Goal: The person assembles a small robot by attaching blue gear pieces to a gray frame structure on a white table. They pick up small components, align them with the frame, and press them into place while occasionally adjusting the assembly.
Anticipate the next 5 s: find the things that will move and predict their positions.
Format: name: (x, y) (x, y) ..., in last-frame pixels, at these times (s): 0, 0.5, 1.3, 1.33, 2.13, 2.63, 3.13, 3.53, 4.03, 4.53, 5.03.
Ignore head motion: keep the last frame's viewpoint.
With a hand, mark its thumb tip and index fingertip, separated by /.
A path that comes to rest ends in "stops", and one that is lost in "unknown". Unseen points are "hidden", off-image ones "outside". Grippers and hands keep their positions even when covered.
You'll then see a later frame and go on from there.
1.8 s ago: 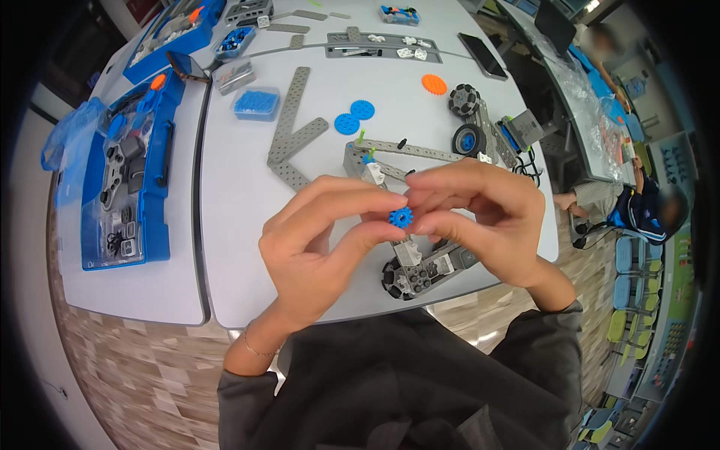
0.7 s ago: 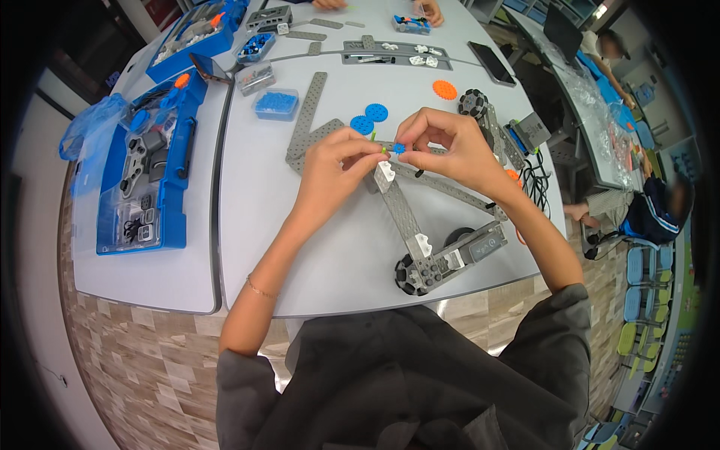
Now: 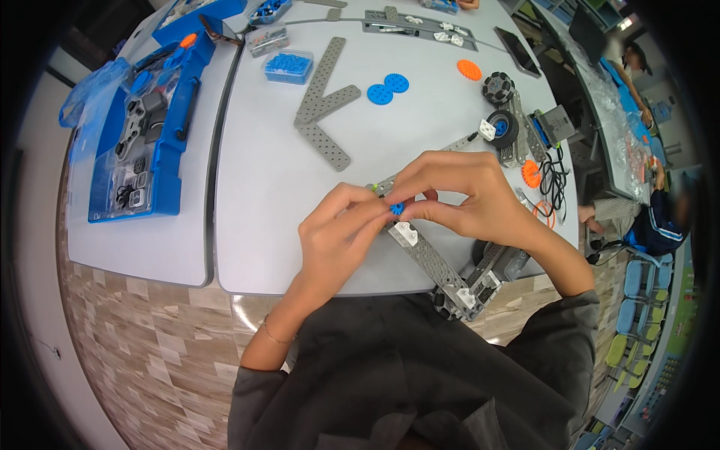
small blue gear: (397, 209) (399, 221) (400, 229) (400, 229) (399, 228) (400, 221) (401, 223) (402, 227) stops
left hand: (386, 213)/(387, 208) (388, 220)/(391, 209) (388, 231)/(391, 221) (388, 231)/(392, 221) (389, 227)/(393, 213) (389, 225)/(392, 215) (387, 224)/(389, 221) (388, 226)/(392, 221) (395, 228)/(396, 220) (396, 231)/(395, 219) (393, 230)/(392, 224)
right hand: (407, 212)/(394, 199) (411, 223)/(398, 212) (415, 234)/(404, 221) (416, 234)/(404, 221) (417, 233)/(410, 224) (411, 219)/(401, 213) (408, 225)/(401, 220) (412, 230)/(406, 224) (413, 228)/(408, 223) (410, 230)/(406, 224) (419, 235)/(410, 227)

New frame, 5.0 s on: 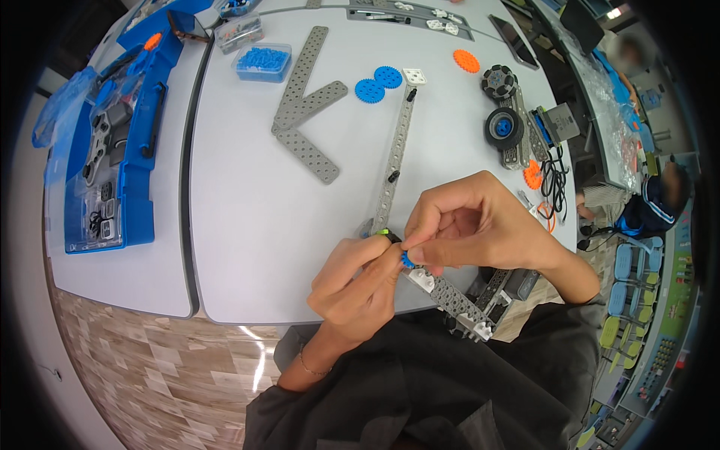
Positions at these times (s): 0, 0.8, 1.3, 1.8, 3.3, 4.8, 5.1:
left hand: (392, 251)/(391, 248) (397, 249)/(396, 237) (397, 250)/(396, 235) (396, 248)/(397, 240) (399, 252)/(397, 246) (364, 238)/(423, 216) (366, 236)/(422, 214)
right hand: (423, 262)/(414, 255) (424, 252)/(411, 245) (425, 261)/(412, 244) (423, 255)/(419, 242) (431, 265)/(444, 255) (431, 257)/(431, 247) (433, 259)/(433, 249)

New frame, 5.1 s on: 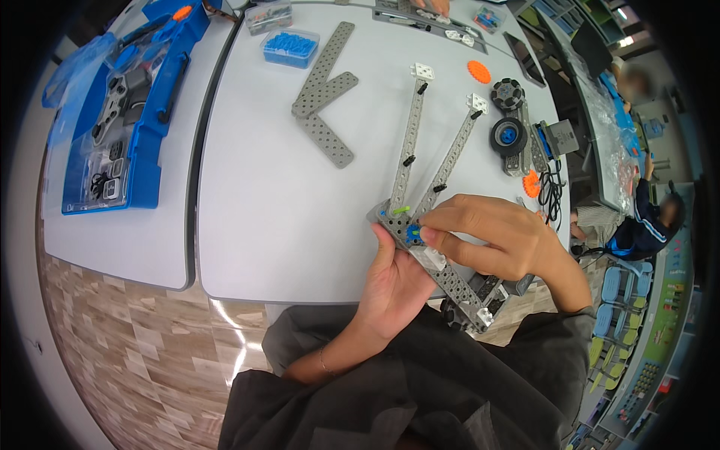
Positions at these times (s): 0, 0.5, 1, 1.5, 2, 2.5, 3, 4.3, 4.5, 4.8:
small blue gear: (423, 233) hidden hidden hidden (427, 229) (421, 231) (416, 233) (420, 239) (423, 237) (461, 208)
left hand: (374, 222)/(427, 208) (373, 223)/(421, 208) (367, 223)/(419, 204) (375, 222)/(420, 210) (370, 220)/(412, 211) (369, 223)/(407, 212) (368, 224)/(416, 209) (406, 236)/(412, 225) (406, 236)/(414, 221) (400, 245)/(402, 215)
right hand: (439, 245)/(441, 234) (439, 241)/(445, 233) (435, 246)/(456, 243) (442, 242)/(441, 230) (439, 233)/(432, 218) (444, 228)/(424, 223) (454, 234)/(424, 226) (445, 238)/(427, 226) (446, 235)/(427, 220) (462, 221)/(455, 201)

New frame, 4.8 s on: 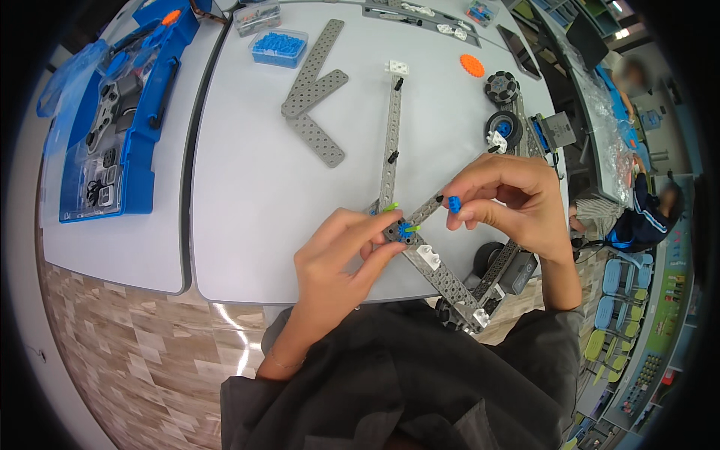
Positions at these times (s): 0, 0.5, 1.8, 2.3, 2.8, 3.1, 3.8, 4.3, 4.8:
small blue gear: (454, 205) (437, 220) (429, 241) (430, 252) (428, 247) (421, 220) (417, 233) stops
left hand: (395, 243)/(395, 213) (392, 241)/(396, 219) (412, 250)/(414, 249) (413, 249)/(426, 242) (410, 245)/(419, 243) (385, 231)/(389, 210) (395, 234)/(399, 223) stops
right hand: (455, 218)/(449, 197) (441, 232)/(441, 212) (445, 260)/(440, 228) (430, 269)/(442, 236) (433, 255)/(431, 229) (433, 230)/(424, 210) (427, 243)/(420, 225) (435, 244)/(429, 233) (431, 246)/(429, 228)

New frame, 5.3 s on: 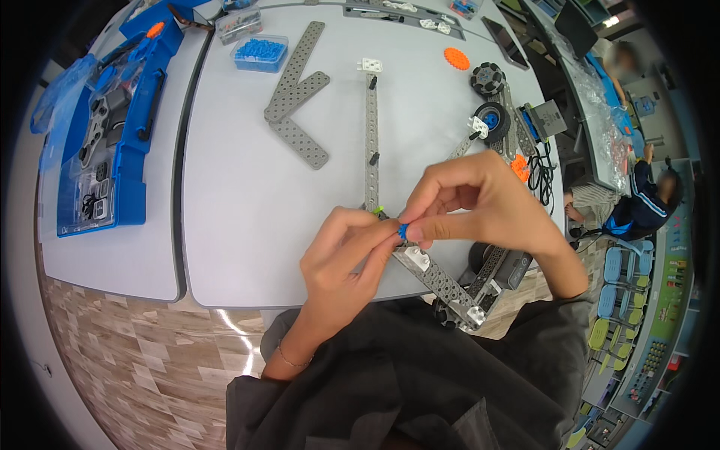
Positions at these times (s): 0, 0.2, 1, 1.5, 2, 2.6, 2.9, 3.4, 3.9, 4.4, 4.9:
small blue gear: (404, 232) (404, 228) (400, 237) (396, 226) (396, 218) (407, 150) (404, 142) (401, 144) (401, 146) (398, 147) (407, 147)
gray robot frame with wheels and two long arms: (439, 277) (439, 277) (439, 280) (425, 279) (421, 273) (432, 220) (433, 207) (432, 206) (432, 209) (433, 216) (436, 219)
left hand: (391, 232)/(394, 221) (394, 233)/(396, 223) (390, 232)/(394, 224) (388, 224)/(391, 214) (404, 317)/(393, 286) (444, 269)/(440, 283) (377, 208)/(377, 196) (392, 156)/(393, 145) (392, 151)/(396, 146) (388, 150)/(390, 144) (378, 174)/(397, 142)
right hand: (414, 237)/(412, 225) (411, 232)/(411, 224) (410, 242)/(414, 237) (404, 226)/(414, 228) (411, 216)/(407, 214) (414, 153)/(405, 151) (415, 139)/(397, 135) (412, 149)/(407, 136) (411, 148)/(412, 141) (408, 151)/(407, 142) (433, 164)/(428, 149)

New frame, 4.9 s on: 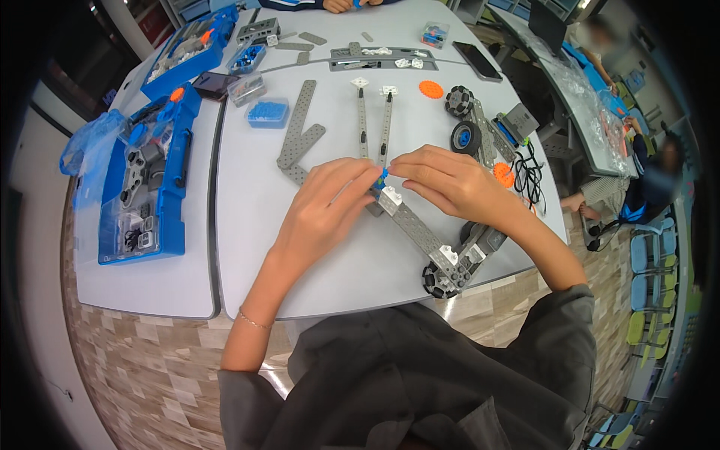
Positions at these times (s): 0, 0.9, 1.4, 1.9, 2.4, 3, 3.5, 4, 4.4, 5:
left hand: (368, 199)/(375, 170) (380, 182)/(380, 179) (380, 182)/(382, 177) (379, 181)/(379, 173) (384, 186)/(383, 179) (384, 186)/(383, 180) (379, 187)/(383, 179) (380, 185)/(379, 178) stops
right hand: (409, 183)/(400, 172) (390, 175)/(391, 170) (394, 170)/(399, 167) (391, 171)/(393, 170) (393, 169)/(390, 167) (425, 110)/(417, 113) (418, 189)/(423, 183) (393, 180)/(389, 169) (390, 178)/(387, 169) (388, 171)/(390, 166)

